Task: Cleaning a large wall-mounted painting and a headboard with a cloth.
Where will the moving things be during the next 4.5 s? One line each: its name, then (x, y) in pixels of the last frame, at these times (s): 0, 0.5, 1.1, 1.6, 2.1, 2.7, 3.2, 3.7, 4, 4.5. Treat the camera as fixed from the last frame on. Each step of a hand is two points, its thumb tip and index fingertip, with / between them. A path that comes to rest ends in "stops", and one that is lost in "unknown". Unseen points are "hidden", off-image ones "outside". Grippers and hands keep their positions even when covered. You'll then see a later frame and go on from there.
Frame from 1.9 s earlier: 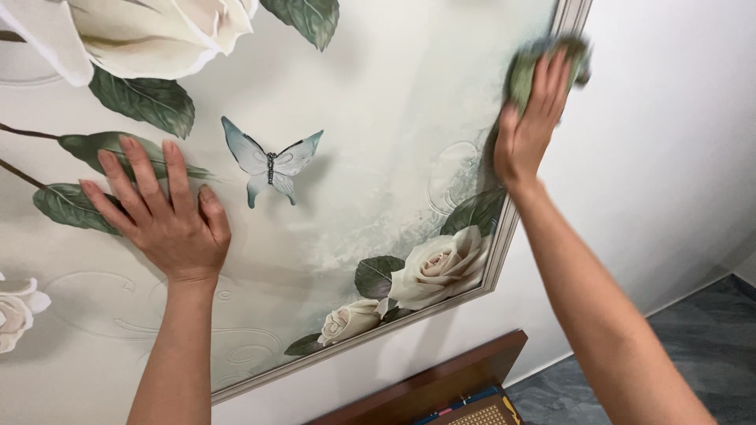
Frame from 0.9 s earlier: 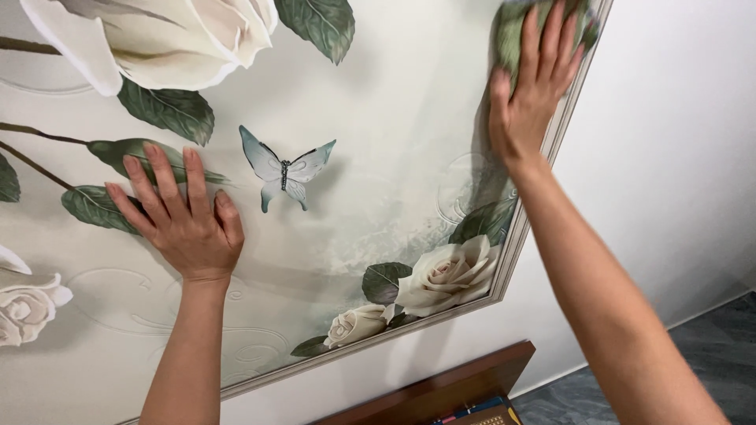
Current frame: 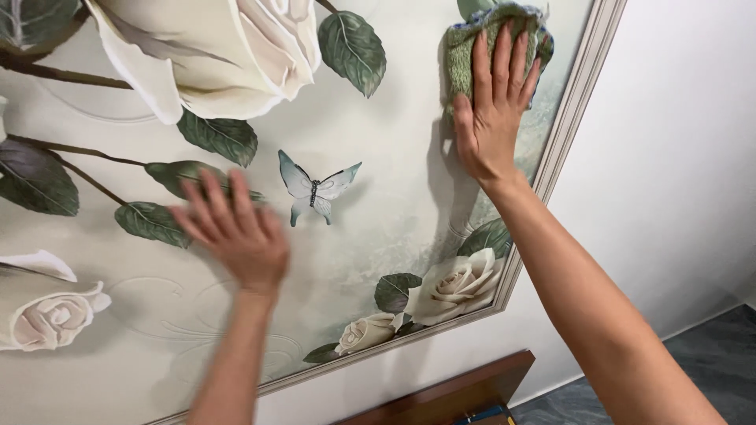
green cleaning cloth: (496, 53) (495, 62) (426, 214) (470, 62) (410, 218) (414, 106) (363, 229) (376, 135) (311, 128) (331, 110)
left hand: (269, 208)/(245, 176) (507, 101)/(522, 52) (441, 229)/(437, 201) (497, 94)/(494, 46) (436, 231)/(426, 203) (447, 132)/(439, 88) (395, 235)/(371, 214) (412, 151)/(393, 116) (358, 142)/(316, 105) (362, 110)/(320, 100)
right hand: (461, 95)/(479, 42) (536, 89)/(542, 33) (529, 80)/(543, 38) (537, 80)/(551, 36) (534, 90)/(549, 43) (535, 87)/(550, 43) (528, 90)/(544, 44) stops

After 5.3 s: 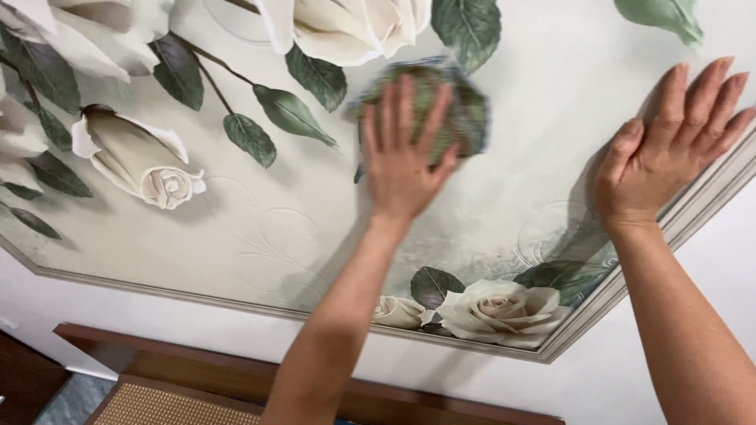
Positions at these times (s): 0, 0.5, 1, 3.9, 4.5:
green cleaning cloth: (421, 112) (259, 133) (483, 172) (479, 289) (445, 310)
left hand: (464, 147)/(443, 94) (296, 140)/(248, 120) (519, 201)/(496, 165) (443, 277)/(468, 266) (429, 294)/(448, 287)
right hand: (637, 125)/(677, 71) (633, 127)/(673, 75) (635, 131)/(676, 77) (634, 163)/(643, 144) (472, 313)/(494, 285)

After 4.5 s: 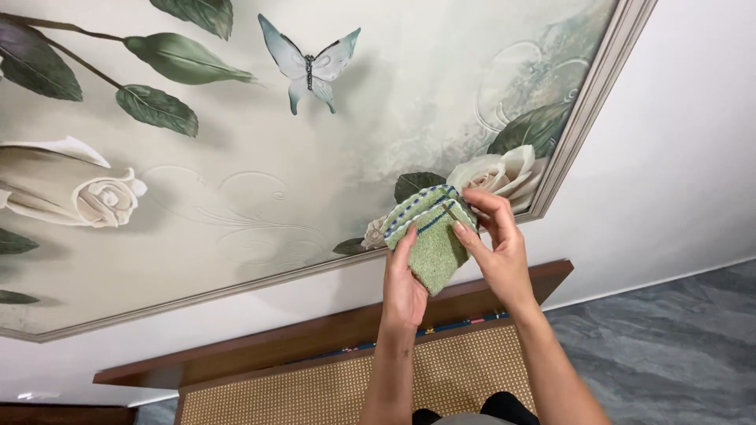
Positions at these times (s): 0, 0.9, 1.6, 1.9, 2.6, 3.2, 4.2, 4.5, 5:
green cleaning cloth: (431, 236) (456, 244) (502, 251) (532, 276) (536, 243) (504, 240) (476, 252) (496, 239) (514, 245)
left hand: (410, 227)/(426, 212) (445, 230)/(431, 191) (494, 219)/(490, 208) (521, 233)/(529, 221) (504, 251)/(493, 243) (468, 213)/(451, 190) (447, 243)/(469, 233) (443, 239)/(471, 218) (511, 253)/(493, 201)
right hand: (458, 228)/(469, 192) (490, 227)/(503, 219) (541, 241)/(555, 235) (540, 231)/(555, 224) (566, 219)/(580, 211) (550, 215)/(549, 218) (499, 302)/(500, 300) (538, 212)/(533, 215) (523, 235)/(525, 216)

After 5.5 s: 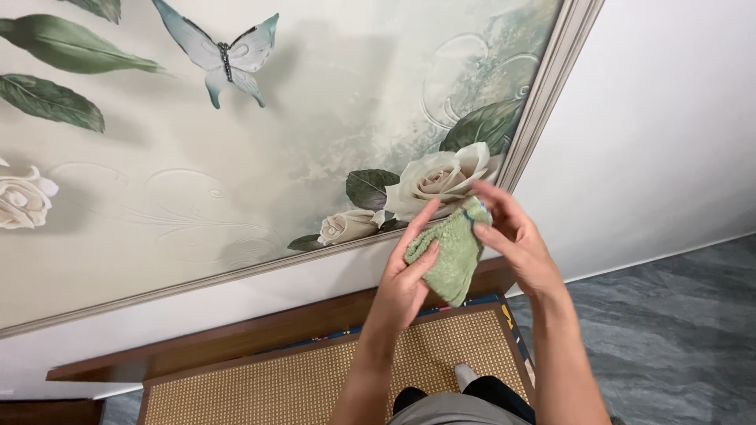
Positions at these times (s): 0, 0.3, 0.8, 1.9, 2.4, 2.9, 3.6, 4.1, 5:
green cleaning cloth: (450, 250) (443, 239) (548, 99) (501, 204) (513, 155) (538, 59) (489, 223) (449, 165) (510, 155)
left hand: (438, 246)/(438, 202) (403, 223)/(383, 197) (329, 151)/(287, 128) (306, 163)/(265, 141) (303, 160)/(261, 138) (301, 158)/(260, 136) (307, 162)/(269, 140) (303, 156)/(262, 136) (303, 157)/(264, 135)
right hand: (477, 220)/(487, 185) (461, 234)/(451, 217) (525, 122)/(545, 105) (483, 203)/(503, 210) (485, 164)/(517, 164) (495, 90)/(534, 56) (478, 218)/(488, 229) (415, 172)/(447, 165) (481, 164)/(511, 165)

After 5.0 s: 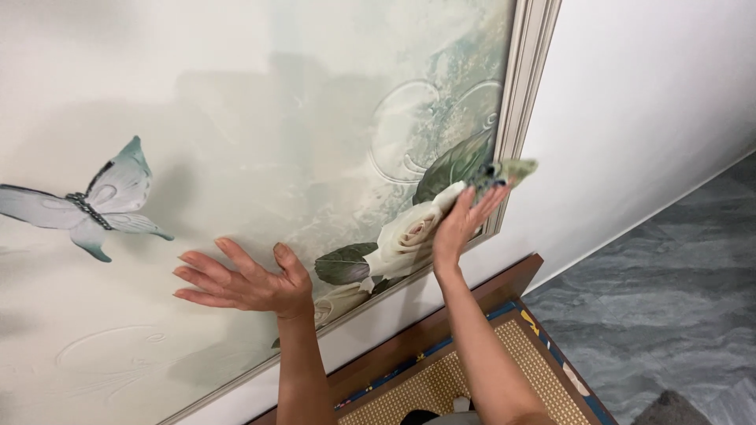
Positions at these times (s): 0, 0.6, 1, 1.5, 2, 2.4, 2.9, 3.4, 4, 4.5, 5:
green cleaning cloth: (501, 176) (500, 8) outside outside outside outside outside outside outside outside outside
left hand: (275, 246)/(222, 238) (266, 246)/(213, 236) (270, 242)/(222, 232) (130, 241)/(32, 232) outside outside outside outside outside outside outside
right hand: (473, 193)/(503, 185) (444, 54)/outside outside outside outside outside outside outside outside outside outside

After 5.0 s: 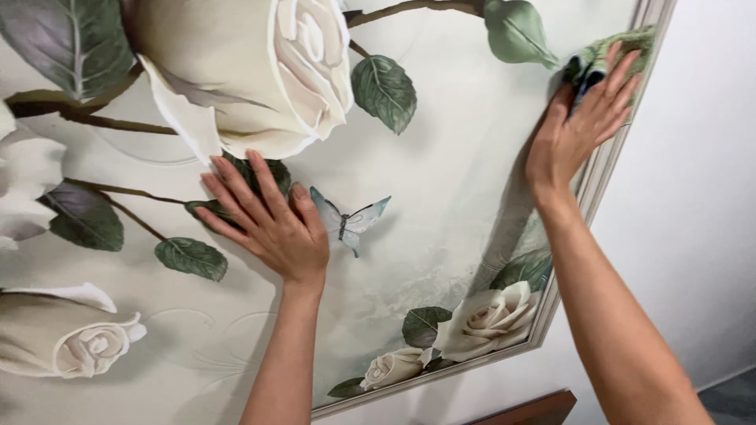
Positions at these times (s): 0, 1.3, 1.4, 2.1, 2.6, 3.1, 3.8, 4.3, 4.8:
green cleaning cloth: (608, 66) (594, 107) (609, 107) (413, 168) (440, 177) (600, 141) (437, 195) (448, 200) (622, 94)
right hand: (567, 94)/(613, 58) (551, 136)/(593, 95) (567, 137)/(612, 94) (376, 199)/(395, 153) (400, 210)/(412, 168) (559, 166)/(596, 131) (398, 212)/(435, 182) (409, 228)/(430, 188) (577, 126)/(621, 77)

